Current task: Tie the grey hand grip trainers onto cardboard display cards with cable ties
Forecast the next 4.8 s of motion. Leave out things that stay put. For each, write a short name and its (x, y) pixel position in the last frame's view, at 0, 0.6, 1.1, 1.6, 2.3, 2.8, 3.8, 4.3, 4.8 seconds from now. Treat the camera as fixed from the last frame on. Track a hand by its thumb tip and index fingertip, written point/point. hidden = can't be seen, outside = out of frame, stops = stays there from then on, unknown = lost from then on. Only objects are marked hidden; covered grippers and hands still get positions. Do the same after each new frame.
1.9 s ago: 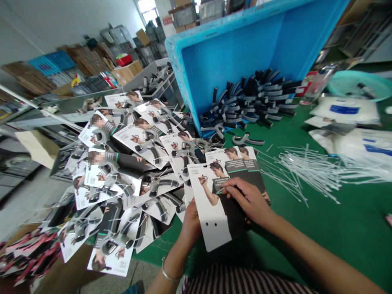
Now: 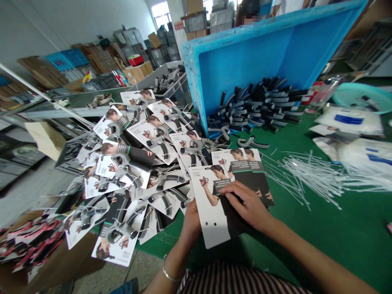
printed cardboard display card: (220, 204) (220, 198) (220, 193) (229, 192) (234, 183) (235, 185) (232, 186) (234, 191) (229, 196)
white cable tie: hidden hidden hidden hidden (294, 181) (259, 214) (241, 208) (241, 211) (247, 179)
right hand: (229, 194)/(221, 195) (224, 200)/(218, 196) (222, 194)/(221, 193) (280, 186)/(278, 186) (292, 175)/(292, 177) (255, 209)/(257, 215) (245, 201)/(240, 206) (238, 212)/(232, 214) (247, 179)/(240, 180)

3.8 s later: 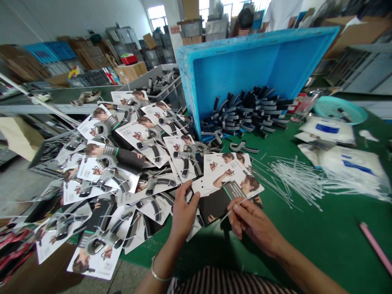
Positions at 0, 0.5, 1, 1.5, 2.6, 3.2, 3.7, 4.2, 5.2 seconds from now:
printed cardboard display card: (224, 190) (225, 194) (221, 200) (222, 197) (226, 199) (226, 200) (227, 200) (223, 196) (228, 199)
white cable tie: (232, 212) (232, 215) (238, 184) (219, 180) (230, 198) (224, 210) (228, 196) (235, 185) (214, 188)
left hand: (199, 192)/(193, 182) (198, 188)/(194, 179) (193, 191)/(195, 186) (198, 191)/(199, 185) (200, 190)/(201, 184) (200, 190)/(202, 184) (200, 191)/(202, 183) (201, 186)/(202, 176) (202, 193)/(202, 182)
right hand: (236, 205)/(231, 210) (229, 216)/(223, 218) (238, 183)/(232, 184) (221, 180)/(215, 180) (221, 193)/(211, 188) (217, 202)/(208, 198) (221, 194)/(212, 192) (226, 185)/(219, 182) (208, 191)/(204, 191)

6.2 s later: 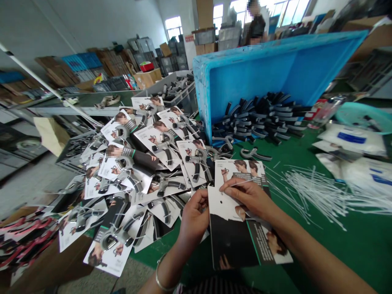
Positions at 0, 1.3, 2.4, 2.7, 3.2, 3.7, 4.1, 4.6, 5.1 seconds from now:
printed cardboard display card: (243, 228) (236, 235) (237, 239) (239, 241) (238, 243) (238, 240) (234, 238) stops
white cable tie: (223, 192) (217, 201) (217, 203) (219, 204) (217, 206) (218, 203) (217, 204) (214, 213) (214, 218)
left hand: (222, 204)/(216, 198) (212, 217)/(217, 213) (215, 220)/(219, 216) (214, 220)/(220, 214) (215, 224)/(219, 218) (213, 217)/(218, 212) (214, 219)/(217, 211) (198, 202)/(207, 201) (210, 206)/(207, 198)
right hand: (226, 189)/(222, 192) (221, 200)/(217, 201) (222, 203)/(218, 205) (222, 206)/(218, 207) (220, 207)/(218, 209) (223, 204)/(220, 204) (222, 204)/(220, 204) (217, 221)/(217, 208) (216, 216)/(214, 217)

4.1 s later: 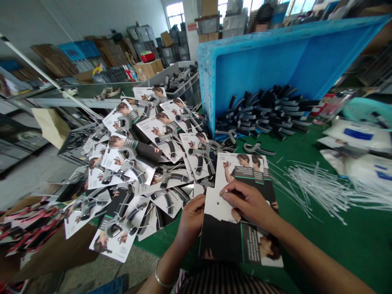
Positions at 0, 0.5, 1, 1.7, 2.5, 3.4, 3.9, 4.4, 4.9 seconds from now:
printed cardboard display card: (238, 228) (237, 230) (236, 228) (236, 224) (239, 227) (243, 224) (232, 201) (235, 179) (242, 184)
white cable tie: (220, 195) (217, 204) (217, 209) (220, 207) (225, 219) (224, 212) (210, 203) (224, 190) (238, 198)
left hand: (217, 209)/(221, 202) (202, 193)/(210, 192) (214, 197)/(210, 190) (215, 196)/(214, 191) (218, 199)/(220, 198) (220, 196)/(220, 192) (206, 183)/(202, 179) (217, 187)/(212, 186) (227, 193)/(222, 187)
right hand: (226, 195)/(223, 196) (220, 212)/(220, 199) (219, 207)/(217, 208) (218, 205)/(219, 206) (224, 212)/(224, 215) (230, 209)/(229, 213) (261, 184)/(254, 182) (293, 192)/(286, 189) (265, 150)/(267, 150)

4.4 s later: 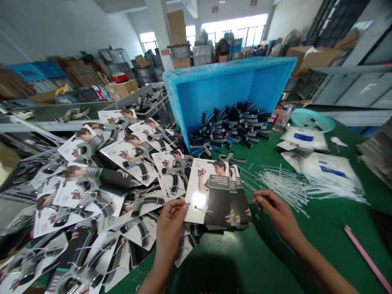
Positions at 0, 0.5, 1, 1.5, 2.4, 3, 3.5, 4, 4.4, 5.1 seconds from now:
printed cardboard display card: (208, 193) (216, 196) stops
white cable tie: (196, 207) (211, 213) hidden hidden (212, 189) (211, 188) (211, 189) (211, 189) (211, 190) (214, 190)
grey hand grip trainer: (230, 158) (230, 156) (221, 176) (206, 180) (211, 193) (209, 194) stops
left hand: (189, 205)/(185, 205) (200, 209)/(197, 203) (209, 200)/(201, 179) (197, 184)/(200, 179) (212, 188)/(217, 186) (211, 189)/(215, 185) (210, 189)/(215, 186) (210, 189)/(215, 185) (211, 189)/(215, 184) (213, 189)/(214, 191)
right hand: (258, 197)/(254, 194) (236, 159)/(238, 159) (232, 191)/(225, 197) (231, 185)/(227, 189) (215, 199)/(213, 198) (214, 193)/(212, 196) (212, 197)/(212, 201) (212, 196)/(212, 201) (212, 195)/(211, 199) (215, 199)/(214, 201)

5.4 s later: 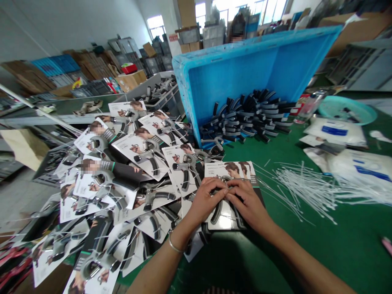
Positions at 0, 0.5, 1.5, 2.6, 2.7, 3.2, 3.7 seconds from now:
printed cardboard display card: (228, 196) (228, 200) (229, 204) stops
white cable tie: (227, 189) (221, 192) (210, 199) (200, 215) (200, 218) (204, 215) (204, 225)
left hand: (228, 191)/(229, 192) (235, 213)/(240, 218) (199, 203)/(204, 193) (185, 218)/(191, 210) (190, 218)/(193, 212) (192, 214)/(195, 212) (189, 230)/(190, 222)
right hand: (229, 194)/(227, 198) (232, 196)/(226, 195) (231, 196)/(227, 197) (219, 201)/(214, 199) (219, 202)/(214, 200) (227, 204)/(221, 203) (235, 208)/(227, 206)

